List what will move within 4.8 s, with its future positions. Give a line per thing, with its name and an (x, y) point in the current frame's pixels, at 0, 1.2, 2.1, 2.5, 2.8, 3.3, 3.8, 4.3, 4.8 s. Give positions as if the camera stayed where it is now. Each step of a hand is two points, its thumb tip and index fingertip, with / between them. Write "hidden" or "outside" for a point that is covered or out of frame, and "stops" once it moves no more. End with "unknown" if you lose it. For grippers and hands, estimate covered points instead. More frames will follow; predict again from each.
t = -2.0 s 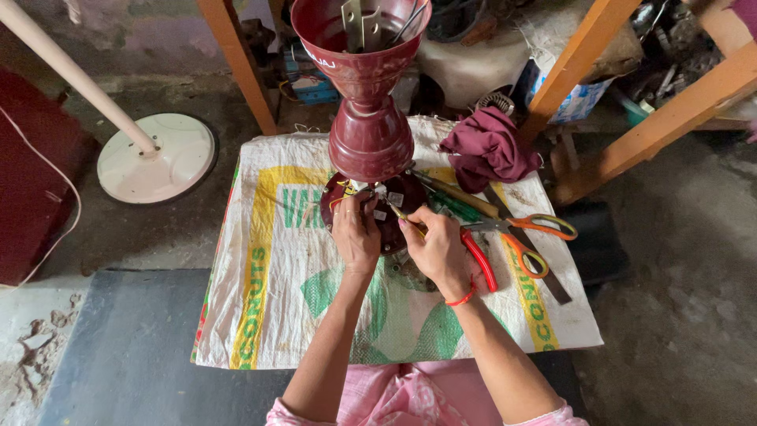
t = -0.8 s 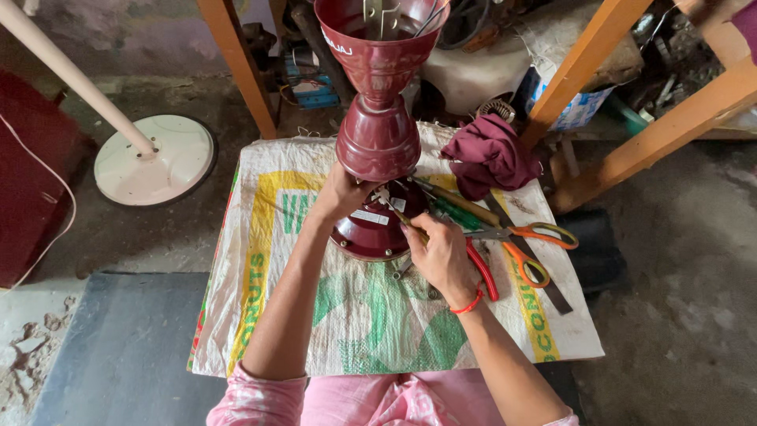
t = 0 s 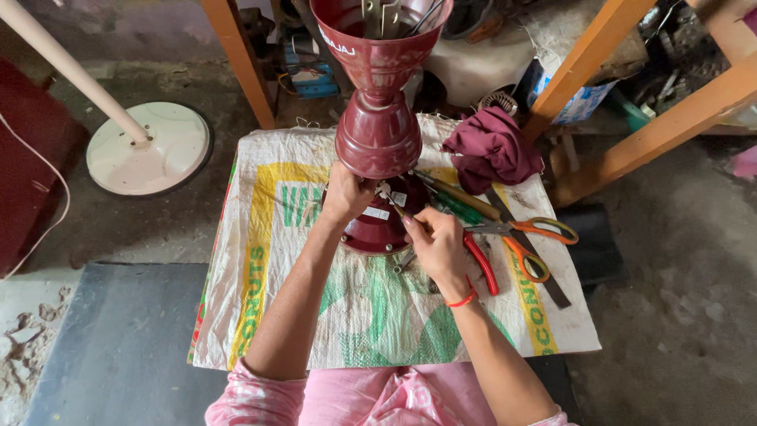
maroon ceiling fan motor with downrod and canopies: (377, 136) (377, 139) (377, 140) (379, 139) (377, 141) (379, 142) (381, 142) (371, 121) (367, 110)
small yellow screwdriver: (405, 215) (402, 217) (403, 218) (404, 216) (403, 217) (404, 218) (409, 224) (427, 220) (417, 209)
left hand: (373, 173)/(380, 165) (368, 181)/(380, 169) (372, 179)/(380, 169) (374, 178)/(378, 164) (375, 178)/(379, 164) (378, 177)/(378, 163) (375, 180)/(380, 167) (378, 159)/(378, 146) (380, 149)/(378, 137)
right hand: (406, 217)/(407, 228) (403, 226)/(407, 230) (405, 226)/(408, 227) (407, 221)/(411, 225) (405, 221)/(410, 227) (407, 220)/(408, 232) (410, 219)/(411, 229) (428, 224)/(432, 216) (416, 214)/(418, 204)

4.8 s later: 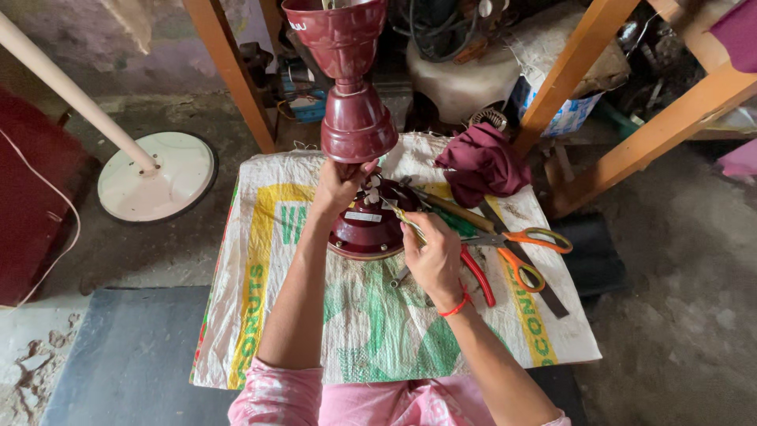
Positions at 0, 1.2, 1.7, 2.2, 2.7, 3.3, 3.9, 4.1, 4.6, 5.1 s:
left hand: (373, 164)/(370, 153) (373, 164)/(372, 153) (375, 164)/(372, 154) (373, 165)/(371, 152) (374, 164)/(371, 153) (374, 171)/(374, 167) (373, 165)/(377, 164) stops
right hand: (407, 225)/(408, 215) (408, 227)/(406, 219) (408, 227)/(405, 219) (403, 218)/(405, 212) (400, 221)/(407, 220) (398, 214)/(409, 216) (399, 217)/(410, 215) (398, 220)/(410, 218) (405, 217)/(417, 215) (407, 208)/(415, 211)

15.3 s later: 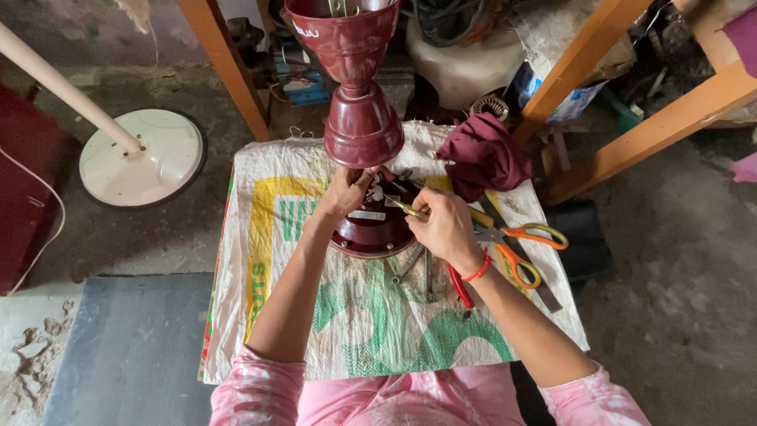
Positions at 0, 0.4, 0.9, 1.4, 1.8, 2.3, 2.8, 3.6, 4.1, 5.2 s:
maroon ceiling fan motor with downrod and canopies: (363, 130) (360, 129) (362, 129) (361, 130) (361, 131) (364, 130) (362, 131) (362, 133) (364, 134) (376, 155)
left hand: (378, 164)/(382, 168) (375, 163)/(383, 170) (375, 164)/(376, 169) (374, 164)/(380, 166) (376, 164)/(382, 165) (377, 164)/(385, 168) (377, 165)/(385, 166) (377, 167)/(382, 166) (379, 168)/(384, 173) (318, 230)/(312, 217)
right hand: (409, 217)/(418, 211) (403, 214)/(414, 218) (406, 218)/(412, 208) (401, 215)/(409, 216) (404, 212)/(408, 216) (415, 220)/(410, 208) (407, 212)/(406, 212) (404, 210)/(405, 219) (405, 212)/(404, 220) (444, 209)/(446, 205)

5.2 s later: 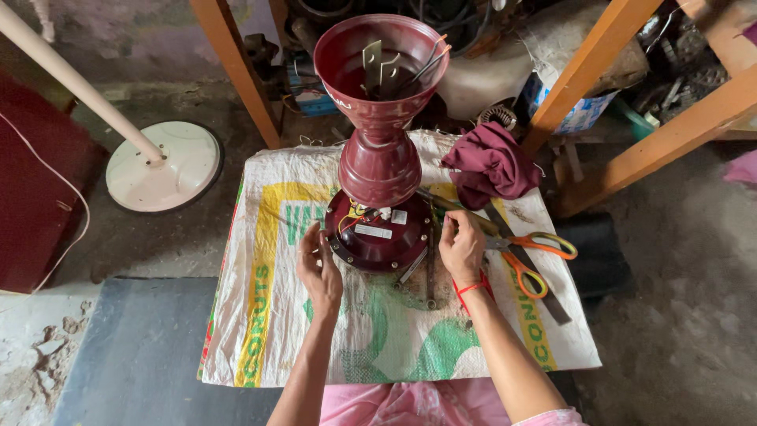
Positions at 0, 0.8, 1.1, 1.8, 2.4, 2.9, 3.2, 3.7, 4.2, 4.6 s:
left hand: (323, 236)/(318, 224) (361, 243)/(357, 225) (367, 218)/(354, 197) (342, 214)/(339, 211) (333, 201)/(337, 205) (339, 239)/(342, 224) (345, 250)/(352, 233) (365, 245)/(365, 241) (359, 249)/(372, 230) (367, 237)/(371, 231)
right hand: (447, 217)/(449, 214) (447, 216)/(450, 215) (448, 219)/(450, 217) (446, 219)/(448, 217) (445, 217)/(447, 216) (445, 217)/(448, 215) (444, 217)/(447, 216) (444, 217)/(445, 216) (436, 218)/(441, 217) (398, 216)/(398, 202)

